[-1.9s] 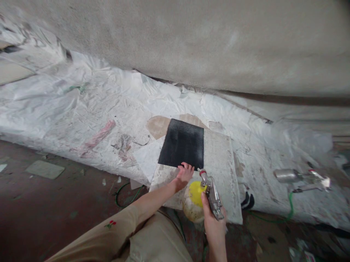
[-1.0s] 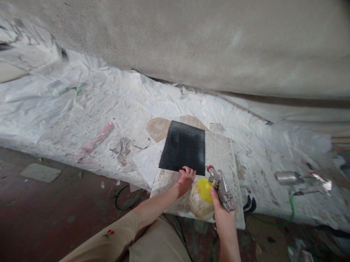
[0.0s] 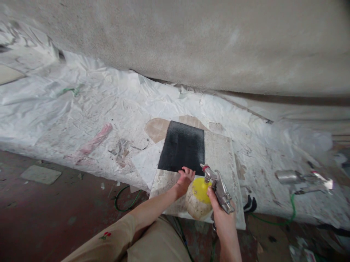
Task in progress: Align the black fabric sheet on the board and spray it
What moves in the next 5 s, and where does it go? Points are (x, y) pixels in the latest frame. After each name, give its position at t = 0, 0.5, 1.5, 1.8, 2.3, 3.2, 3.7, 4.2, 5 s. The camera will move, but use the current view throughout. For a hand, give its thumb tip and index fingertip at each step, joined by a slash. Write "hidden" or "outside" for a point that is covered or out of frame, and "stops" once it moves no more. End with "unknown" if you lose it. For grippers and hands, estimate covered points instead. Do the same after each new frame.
spray gun with yellow-lidded cup: (209, 192) (205, 192) (197, 204) (204, 207) (218, 212) (227, 204) (218, 215) (205, 216) (195, 211)
left hand: (190, 177)/(194, 171) (187, 180)/(191, 172) (187, 180)/(187, 174) stops
right hand: (208, 189)/(209, 185) (204, 191)/(204, 188) (195, 202)/(195, 199) (202, 204)/(202, 200) (217, 210)/(217, 207) (228, 200)/(226, 196) (219, 212)/(217, 208) (204, 215)/(203, 210) (193, 211)/(193, 204)

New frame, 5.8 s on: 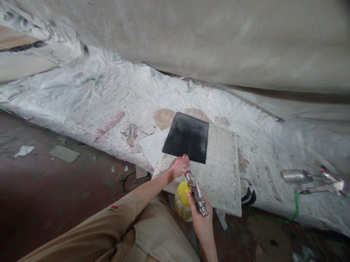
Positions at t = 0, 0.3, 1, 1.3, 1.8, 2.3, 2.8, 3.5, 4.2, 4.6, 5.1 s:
spray gun with yellow-lidded cup: (191, 195) (188, 197) (189, 198) (193, 194) (190, 193) (199, 197) (197, 197) (205, 198) (214, 203) (204, 200) (204, 202)
right hand: (189, 194)/(189, 190) (187, 196)/(186, 192) (188, 197)/(186, 194) (192, 194)/(192, 189) (189, 192)/(188, 187) (198, 196)/(198, 190) (197, 198)/(197, 193) (204, 197)/(205, 192) (213, 201)/(213, 201) (203, 199)/(202, 194) (204, 201)/(204, 197)

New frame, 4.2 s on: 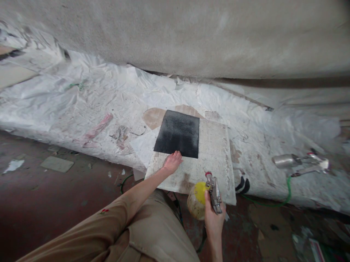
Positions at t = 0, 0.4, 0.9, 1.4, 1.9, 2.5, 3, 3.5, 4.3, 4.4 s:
spray gun with yellow-lidded cup: (207, 194) (196, 192) (197, 195) (202, 200) (211, 205) (217, 197) (219, 198) (218, 196) (207, 186) (205, 185)
right hand: (205, 193)/(206, 192) (194, 191)/(195, 187) (196, 193)/(197, 189) (202, 199)/(202, 194) (211, 204)/(211, 199) (217, 195)/(215, 193) (219, 196)/(217, 191) (218, 194)/(215, 189) (206, 185)/(204, 181) (204, 184)/(202, 180)

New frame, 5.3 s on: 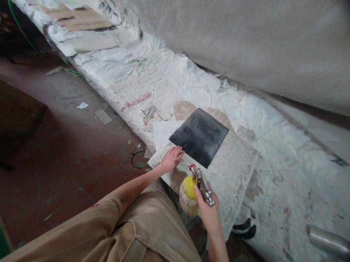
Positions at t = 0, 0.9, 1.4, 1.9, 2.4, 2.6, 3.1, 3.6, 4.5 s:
spray gun with yellow-lidded cup: (196, 189) (200, 184) (207, 187) (212, 191) (215, 196) (217, 199) (220, 203) (224, 208) (229, 215)
right hand: (195, 187)/(194, 182) (198, 181)/(196, 176) (207, 183)/(203, 177) (211, 188)/(208, 184) (214, 192)/(212, 188) (216, 194)/(214, 191) (219, 199)/(217, 194) (223, 204)/(221, 201) (230, 209)/(227, 208)

